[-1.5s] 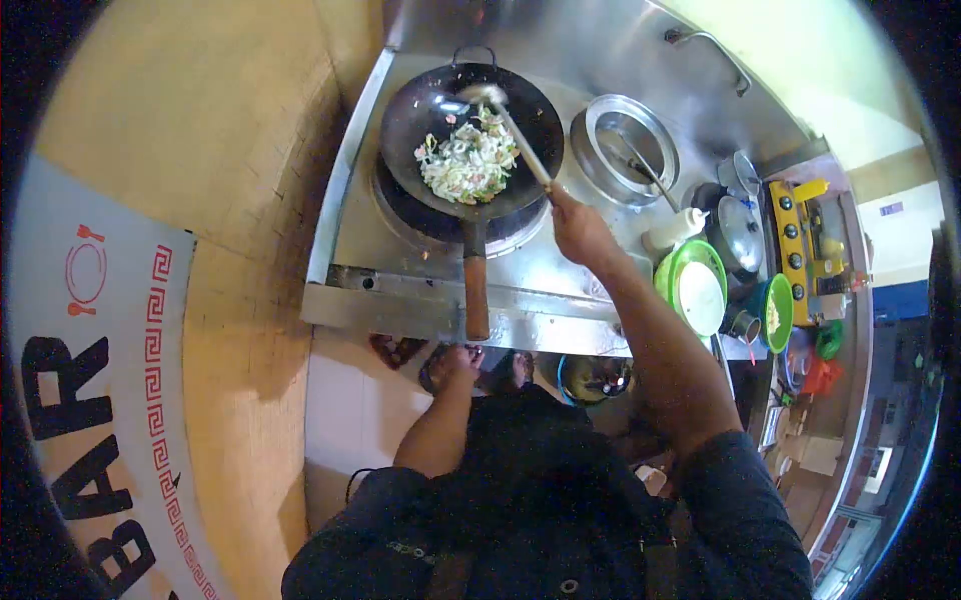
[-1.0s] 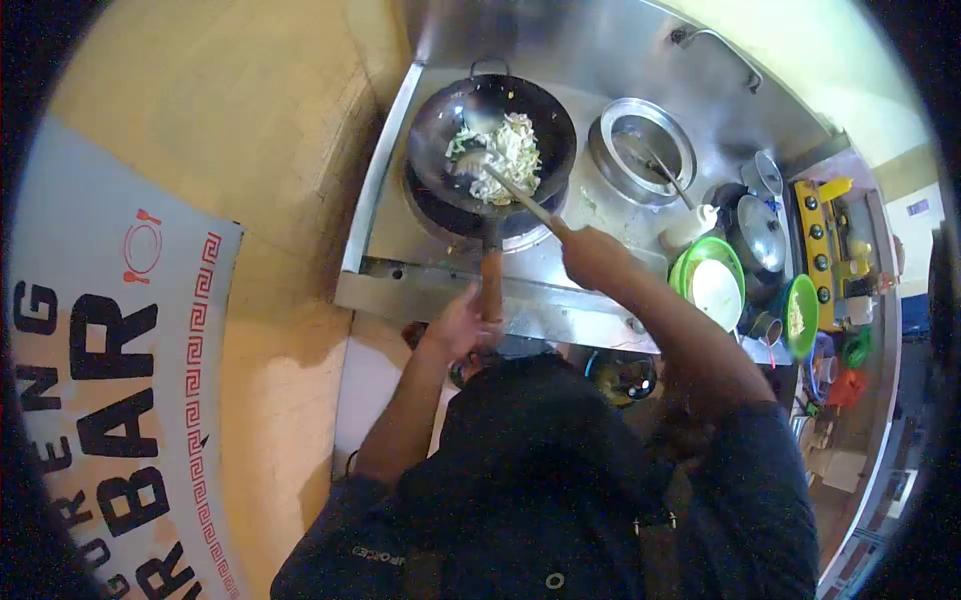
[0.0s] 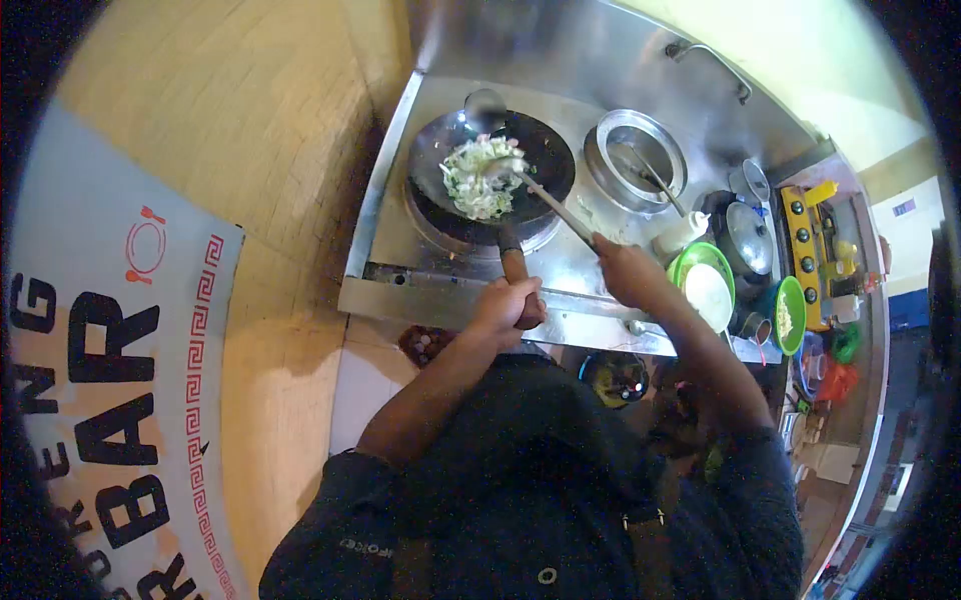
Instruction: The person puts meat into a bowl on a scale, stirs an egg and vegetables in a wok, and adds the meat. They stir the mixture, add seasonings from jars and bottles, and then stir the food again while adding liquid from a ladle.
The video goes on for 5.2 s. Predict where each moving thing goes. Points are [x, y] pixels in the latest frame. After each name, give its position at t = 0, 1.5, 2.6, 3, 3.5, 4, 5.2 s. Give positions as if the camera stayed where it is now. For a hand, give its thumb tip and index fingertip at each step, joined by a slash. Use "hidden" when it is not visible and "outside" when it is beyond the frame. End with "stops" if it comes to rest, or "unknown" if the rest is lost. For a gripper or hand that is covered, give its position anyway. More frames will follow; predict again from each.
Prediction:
black wok with wooden handle: [491, 167] [534, 180] [492, 174] [491, 162] stops
long metal ladle with wooden grip: [548, 199] [577, 240] [548, 209] [561, 201] [533, 223] [570, 185] [512, 178]
left hand: [535, 281]/[533, 288] [545, 294]/[539, 304] [537, 287]/[533, 293] [525, 281]/[518, 288] [510, 281]/[507, 287] [521, 282]/[516, 287] [525, 280]/[523, 286]
right hand: [602, 257]/[591, 231] [607, 284]/[595, 259] [618, 263]/[603, 237] [626, 253]/[612, 231] [595, 275]/[578, 247] [630, 234]/[619, 215] [556, 227]/[548, 212]

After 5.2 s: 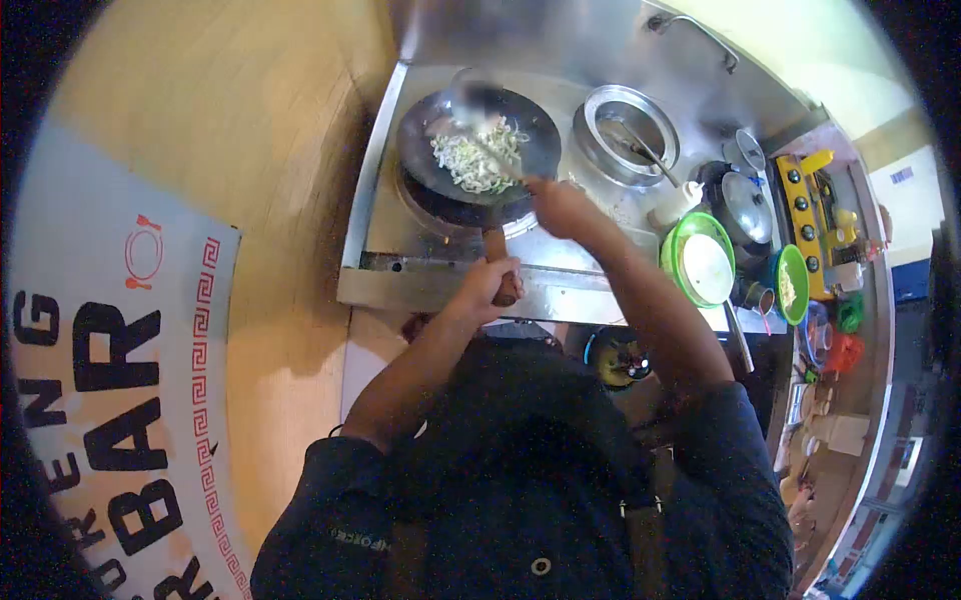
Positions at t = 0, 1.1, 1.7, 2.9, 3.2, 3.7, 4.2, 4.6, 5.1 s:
black wok with wooden handle: [479, 145] [477, 141] [478, 182] [474, 136] [473, 137] [474, 138] [474, 148] [474, 156] [472, 144]
long metal ladle with wooden grip: [499, 156] [515, 194] [562, 207] [522, 176] [534, 160] [541, 166] [506, 137] [539, 189] [517, 163]
left hand: [518, 256]/[516, 263] [499, 261]/[497, 261] [501, 318]/[500, 326] [489, 266]/[486, 263] [488, 264]/[486, 264] [491, 264]/[490, 255] [500, 258]/[497, 263] [521, 269]/[518, 279] [507, 263]/[505, 266]
right hand: [546, 202]/[537, 187] [579, 237]/[567, 217] [644, 259]/[623, 230] [573, 211]/[559, 188] [596, 202]/[584, 186] [588, 214]/[574, 190] [557, 194]/[551, 173] [606, 244]/[590, 216] [568, 223]/[560, 200]

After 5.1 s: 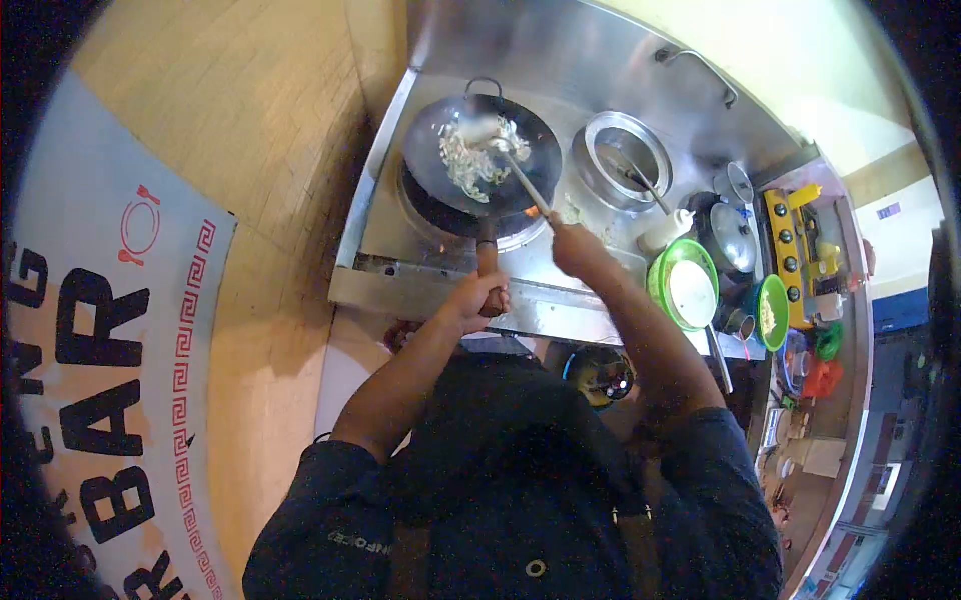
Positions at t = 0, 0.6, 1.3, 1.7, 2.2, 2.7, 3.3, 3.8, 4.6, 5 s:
long metal ladle with wooden grip: [522, 178] [496, 172] [539, 194] [546, 176] [525, 165] [542, 188] [543, 152] [518, 174] [532, 217] [571, 213]
left hand: [505, 274]/[503, 277] [509, 275]/[505, 276] [508, 296]/[505, 300] [487, 275]/[486, 276] [481, 275]/[483, 272] [517, 279]/[514, 291] [498, 277]/[493, 280] [494, 274]/[490, 279] [506, 281]/[503, 291] [510, 273]/[506, 279]
right hand: [567, 241]/[560, 218] [538, 212]/[527, 192] [621, 246]/[600, 219] [610, 230]/[597, 204] [565, 199]/[556, 181] [610, 241]/[591, 210] [576, 210]/[571, 195] [568, 229]/[558, 207] [580, 271]/[567, 243] [641, 265]/[619, 233]

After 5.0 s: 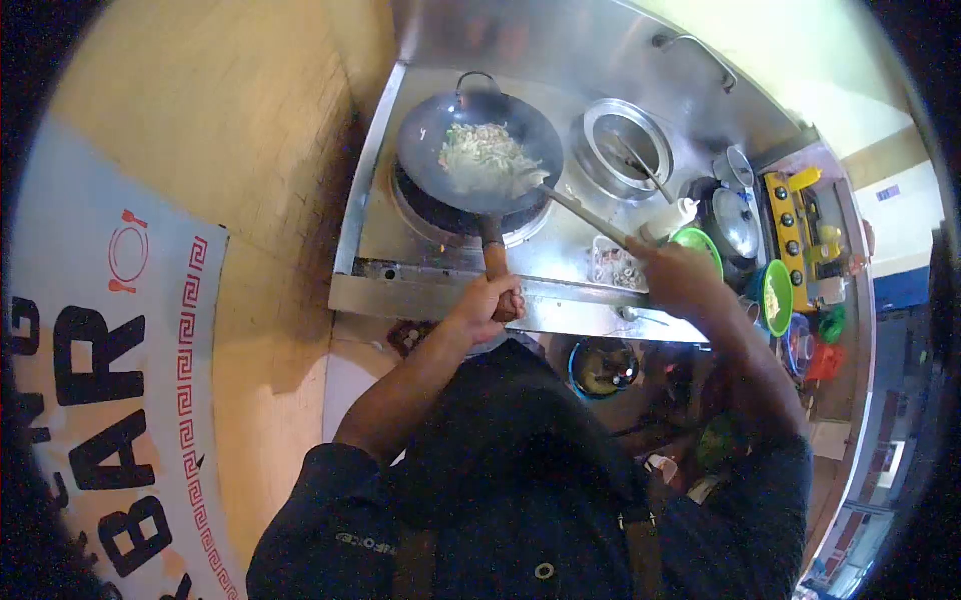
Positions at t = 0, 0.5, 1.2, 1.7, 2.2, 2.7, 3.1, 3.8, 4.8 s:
black wok with wooden handle: [480, 153] [478, 146] [484, 158] [481, 156] [487, 180] [478, 149] [488, 158] [477, 148] [476, 146]
long metal ladle with wooden grip: [578, 211] [496, 161] [570, 201] [553, 210] [561, 214] [503, 184] [562, 185] [523, 203] [509, 204]
left hand: [516, 275]/[513, 281] [503, 278]/[499, 281] [521, 283]/[517, 293] [531, 286]/[527, 294] [529, 307]/[528, 322] [499, 276]/[497, 283] [526, 294]/[522, 298] [486, 275]/[494, 276] [500, 275]/[506, 282]
right hand: [652, 264]/[628, 232] [539, 206]/[528, 181] [619, 242]/[600, 210] [615, 261]/[592, 230] [641, 263]/[616, 233] [555, 229]/[540, 207] [650, 233]/[624, 207] [580, 246]/[569, 221] [563, 250]/[550, 224]

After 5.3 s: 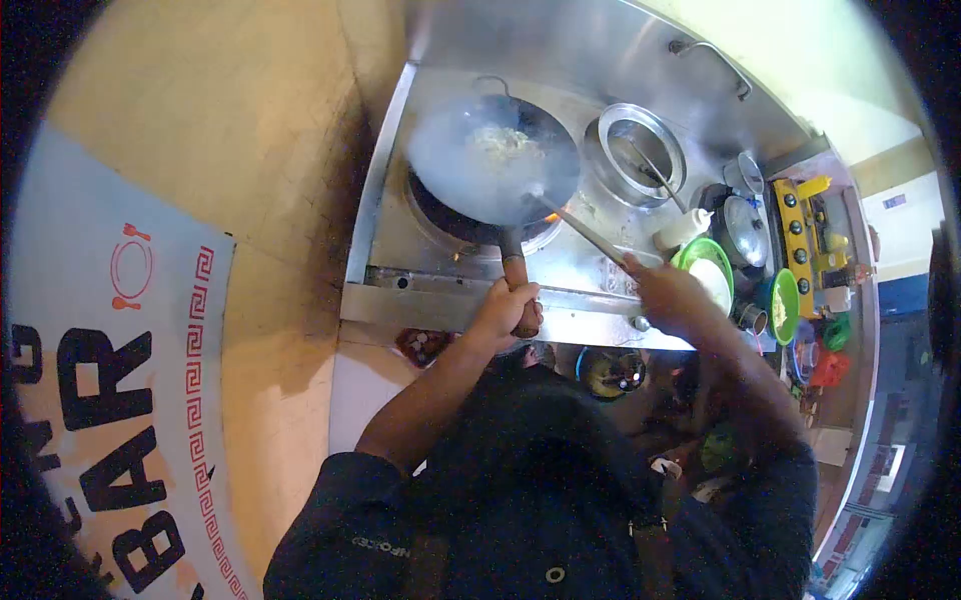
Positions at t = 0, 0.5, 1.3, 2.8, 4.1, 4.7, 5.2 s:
long metal ladle with wooden grip: [578, 226] [540, 178] [564, 230] stops
clear jar of white seasoning: hidden hidden [818, 451] [817, 439] [776, 388] [658, 325] [556, 213]
small teal plastic spoon: hidden hidden hidden [793, 437] [790, 388] [675, 320] [595, 195]
left hand: [535, 282]/[532, 284] [471, 337]/[482, 344] [533, 314]/[523, 302] [806, 416]/[793, 431] [739, 346]/[743, 344] [589, 290]/[612, 274] [493, 204]/[525, 193]
right hand: [644, 284]/[626, 249] [589, 246]/[579, 209] [756, 419]/[760, 415] [790, 440]/[789, 441] [800, 406]/[803, 397] [698, 324]/[693, 317] [631, 202]/[622, 197]

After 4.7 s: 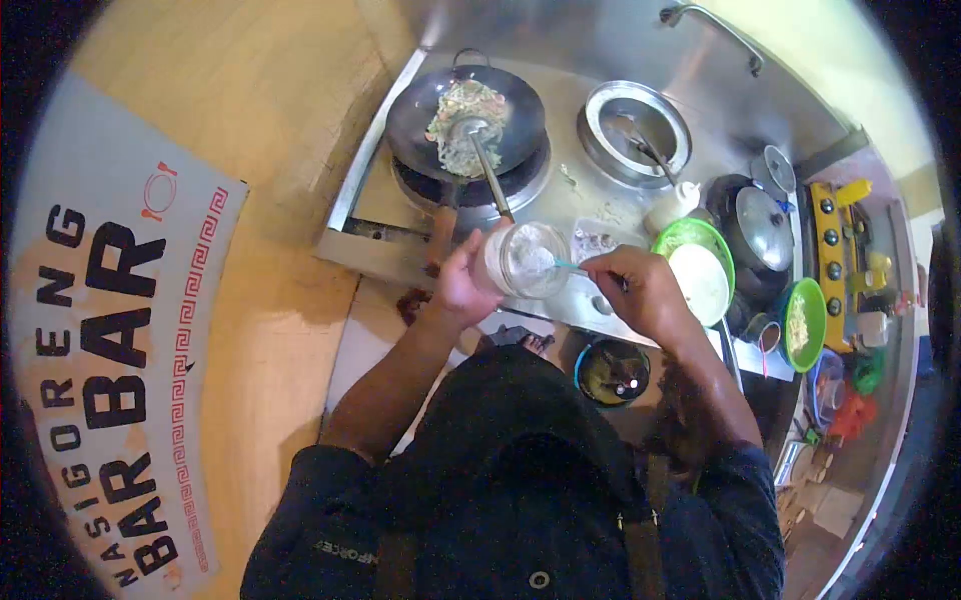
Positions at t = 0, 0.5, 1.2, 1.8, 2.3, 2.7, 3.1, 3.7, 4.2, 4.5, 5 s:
clear jar of white seasoning: [524, 261] [443, 150] [368, 138] [389, 127] [357, 143] [390, 165] [720, 343] [801, 497] [799, 524] [794, 522] [824, 537]
round white jar lid: [785, 520] [785, 520] [785, 520] [785, 520] [785, 520] [785, 520] [785, 520] [801, 522] [796, 530] [792, 527] [828, 540]
small teal plastic spoon: [568, 267] [495, 139] [391, 136] [426, 144] [473, 84] [551, 96] [775, 512] [804, 505] [804, 505] [804, 505] hidden
translucent squeeze bottle with white nozzle: [869, 325] [869, 325] [869, 325] [869, 325] [869, 325] [869, 325] [869, 325] [869, 325] [869, 325] [870, 320] [864, 396]
left hand: [477, 228]/[515, 219] [411, 153]/[447, 144] [355, 144]/[384, 132] [374, 129]/[402, 119] [331, 148]/[361, 137] [372, 153]/[417, 143] [712, 313]/[719, 317] [794, 468]/[785, 480] [815, 482]/[808, 478] [867, 344]/[866, 313] [855, 402]/[863, 379]
right hand: [599, 276]/[592, 266] [526, 139]/[518, 135] [416, 133]/[404, 128] [445, 144]/[437, 137] [478, 99]/[477, 96] [581, 163]/[578, 129] [763, 508]/[769, 509] [795, 516]/[805, 520] [787, 525]/[798, 524] [781, 521]/[794, 523] [834, 436]/[860, 426]

